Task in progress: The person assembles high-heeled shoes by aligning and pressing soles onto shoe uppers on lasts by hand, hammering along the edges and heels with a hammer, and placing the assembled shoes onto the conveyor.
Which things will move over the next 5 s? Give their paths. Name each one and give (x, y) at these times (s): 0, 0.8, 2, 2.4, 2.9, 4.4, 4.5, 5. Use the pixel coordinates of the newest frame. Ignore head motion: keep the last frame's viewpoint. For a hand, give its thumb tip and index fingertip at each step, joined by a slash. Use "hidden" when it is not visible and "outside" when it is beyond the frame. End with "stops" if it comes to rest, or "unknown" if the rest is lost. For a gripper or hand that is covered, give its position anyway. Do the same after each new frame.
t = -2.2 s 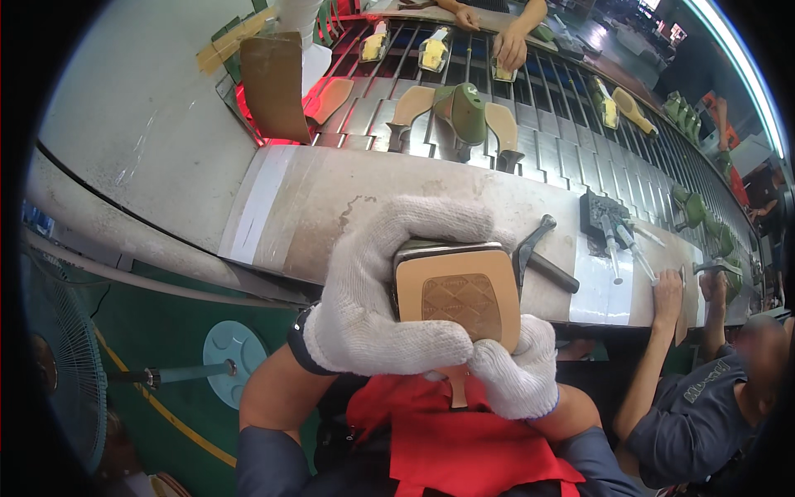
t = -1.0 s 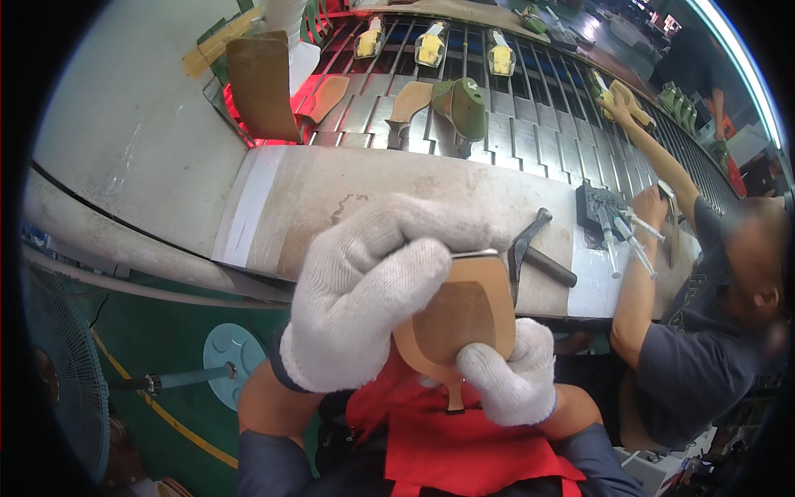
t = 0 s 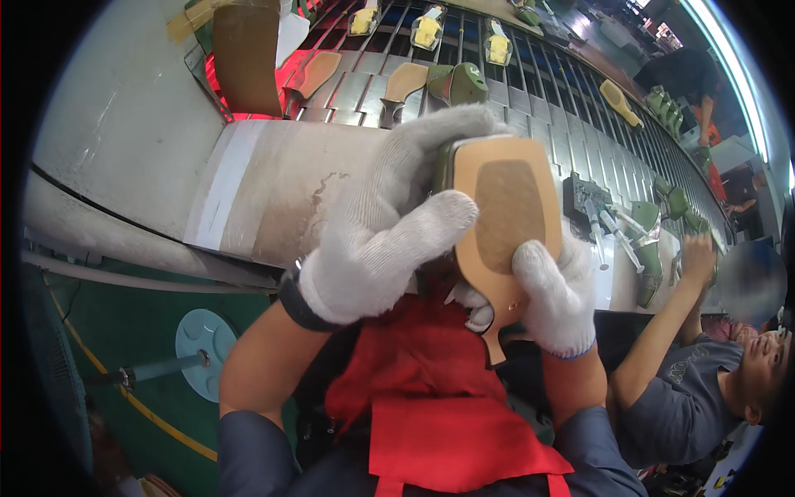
green high-heeled shoe on last with tan sole: (497, 230) (374, 317) (432, 234) (386, 264) (350, 242) (392, 241) stops
left hand: (463, 198)/(476, 117) (334, 272)/(305, 261) (311, 190)/(358, 185) (364, 143)/(402, 171) (276, 170)/(375, 179) (405, 136)/(417, 145) stops
right hand: (525, 238)/(478, 238) (387, 382)/(393, 352) (546, 210)/(529, 185) (407, 261)/(411, 198) (381, 273)/(351, 224) (382, 194)/(393, 174) (380, 196)/(392, 176) (373, 199)/(387, 177)

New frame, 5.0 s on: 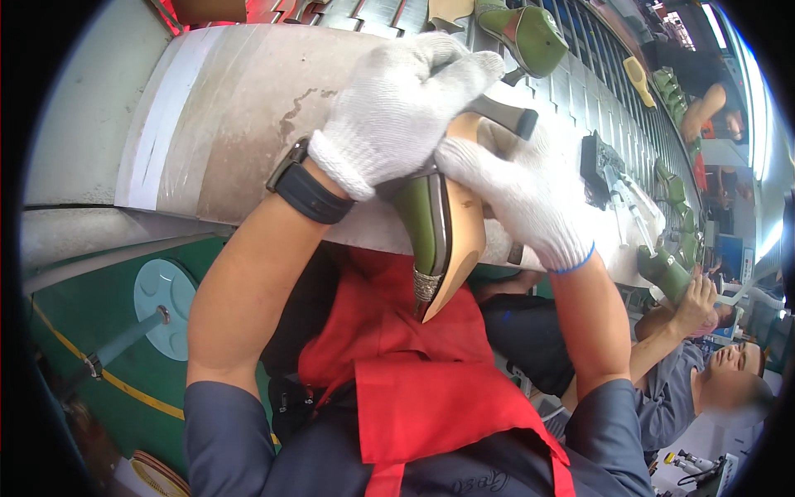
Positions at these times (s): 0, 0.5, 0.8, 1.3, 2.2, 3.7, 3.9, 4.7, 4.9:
green high-heeled shoe on last with tan sole: (445, 199) (396, 170) (395, 174) (396, 162) (420, 154) (445, 146) (469, 147) (464, 155) (468, 153)
cobbler's hammer: (517, 248) (517, 248) (517, 248) (517, 248) (517, 248) (545, 200) (539, 201) (582, 165) (597, 128)
left hand: (478, 67)/(477, 73) (392, 249)/(356, 198) (375, 219)/(357, 156) (398, 190)/(384, 106) (402, 187)/(388, 96) (433, 176)/(441, 81) (456, 178)/(493, 77) (446, 188)/(492, 92) (449, 184)/(497, 91)
right hand: (435, 141)/(441, 112) (455, 182)/(455, 156) (427, 201)/(444, 171) (420, 197)/(435, 155) (474, 167)/(484, 96) (543, 192)/(562, 159) (536, 203)/(538, 165) (532, 155)/(525, 128) (542, 119)/(536, 94)

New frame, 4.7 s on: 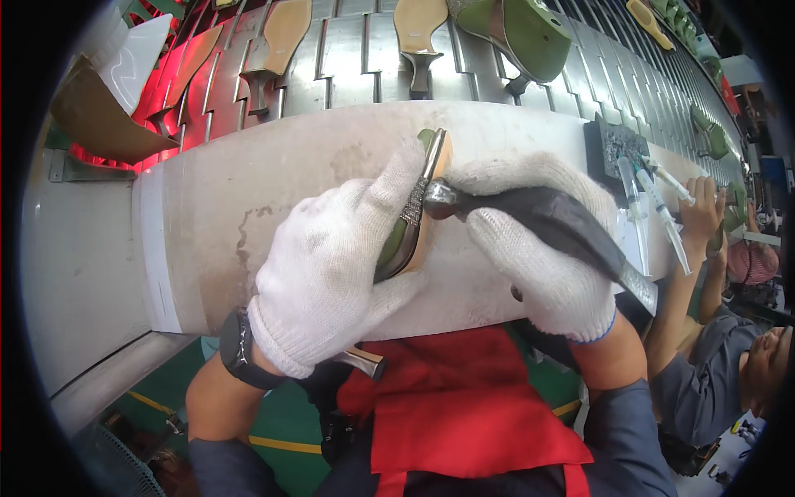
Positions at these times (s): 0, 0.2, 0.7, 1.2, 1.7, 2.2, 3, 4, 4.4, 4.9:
green high-heeled shoe on last with tan sole: (400, 236) (402, 235) (402, 239) (358, 269) (363, 266) (357, 276) (359, 279) (396, 236) (311, 409) (409, 446)
cobbler's hammer: (547, 221) (555, 162) (477, 336) (433, 387) (391, 386) (396, 396) (389, 411) (546, 146) (552, 276) hidden
left hand: (398, 271)/(410, 143) (398, 268)/(414, 141) (402, 257)/(401, 146) (356, 275)/(356, 189) (357, 275)/(359, 196) (349, 267)/(354, 195) (346, 263)/(357, 198) (413, 259)/(376, 163) (387, 394)/(296, 318) (467, 412)/(494, 453)
right hand: (471, 225)/(459, 186) (478, 165)/(463, 127) (449, 285)/(445, 253) (418, 315)/(410, 300) (399, 362)/(385, 329) (400, 361)/(385, 340) (389, 364)/(377, 340) (472, 126)/(461, 120) (475, 227)/(454, 216) outside

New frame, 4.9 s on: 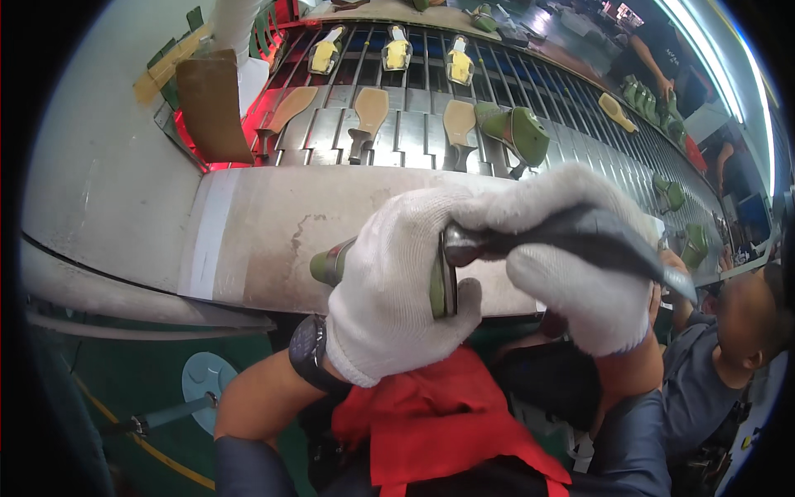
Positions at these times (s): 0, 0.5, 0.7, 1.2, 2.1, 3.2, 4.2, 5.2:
green high-heeled shoe on last with tan sole: (429, 273) (348, 264) (350, 265) (343, 256) (340, 251) (324, 247) (357, 272) (332, 218)
cobbler's hammer: (574, 234) (474, 330) (474, 321) (471, 282) (474, 276) (422, 198) (472, 271) (458, 238)
left hand: (457, 276)/(464, 200) (398, 299)/(376, 267) (397, 304)/(375, 273) (395, 307)/(378, 279) (385, 312)/(379, 292) (398, 313)/(383, 290) (365, 310)/(384, 251) (271, 194)/(331, 184)
right hand: (514, 273)/(499, 215) (437, 328)/(430, 307) (439, 321)/(431, 298) (421, 296)/(405, 277) (421, 286)/(409, 265) (366, 212)/(366, 215) (432, 275)/(426, 275) (355, 304)/(372, 224)

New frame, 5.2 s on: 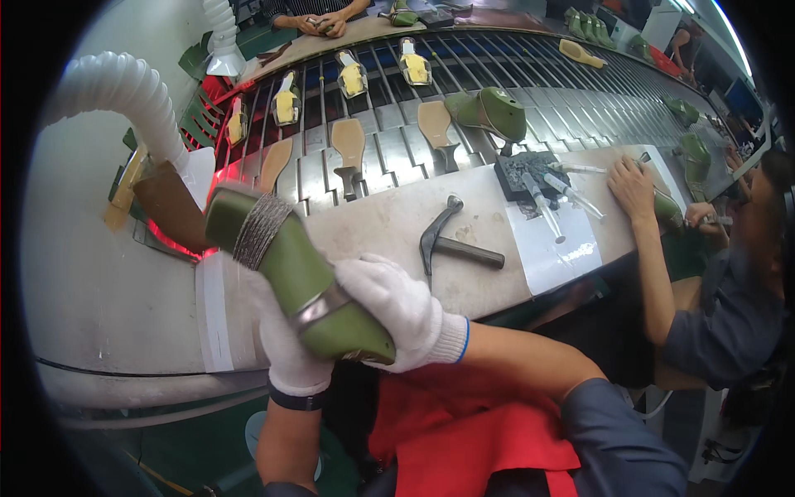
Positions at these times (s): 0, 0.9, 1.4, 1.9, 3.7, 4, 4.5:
green high-heeled shoe on last with tan sole: (298, 276) (377, 129) stops
tan sole with heel: (435, 127) (435, 127) (438, 126) (435, 44) (347, 233) (344, 227) (379, 252)
shoe upper on green last with yellow underside: (415, 66) (415, 66) (415, 66) (415, 66) (312, 297) (307, 312) (311, 301)
left hand: (245, 270)/(297, 241) (383, 314)/(370, 297) (377, 315)/(362, 301) (369, 325)/(356, 304) (256, 309)/(257, 282) (244, 318)/(261, 287) (228, 330)/(257, 284)
right hand: (351, 341)/(330, 272) (408, 150)/(431, 134) (441, 151)/(445, 144) (435, 60)/(443, 71) (337, 201)/(351, 198) (331, 235)/(341, 261) (410, 309)/(411, 290)

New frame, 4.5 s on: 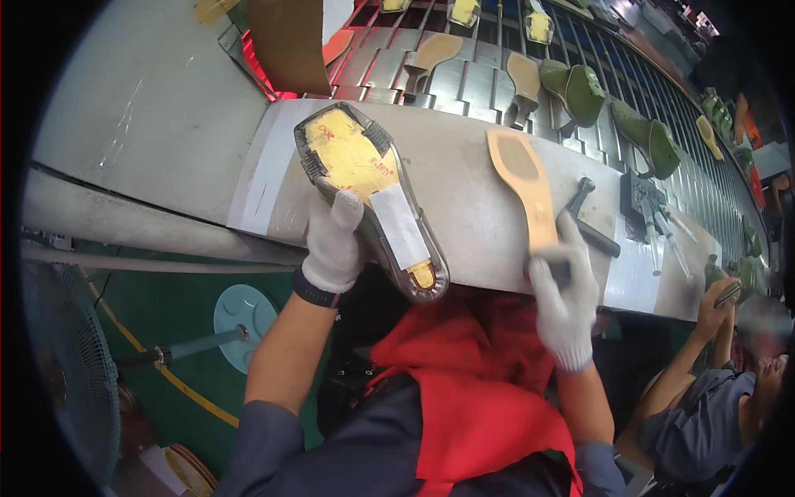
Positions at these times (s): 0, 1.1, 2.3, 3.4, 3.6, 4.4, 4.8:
tan sole with heel: (528, 193) (506, 289) (517, 303) (569, 265) (579, 254) (543, 341) (501, 374)
shoe upper on green last with yellow underside: (373, 196) (458, 180) (475, 223) (471, 220) (486, 219) (499, 267) (445, 281)
left hand: (338, 193)/(376, 155) (490, 196)/(505, 127) (553, 334)/(556, 203) (540, 117)/(580, 142) (574, 138)/(587, 134) (534, 307)/(521, 264) (497, 336)/(439, 299)
right hand: (536, 264)/(545, 246) (510, 309)/(467, 292) (502, 334)/(468, 322) (571, 280)/(520, 261) (588, 260)/(540, 236) (521, 355)/(500, 346) (457, 386)/(460, 358)

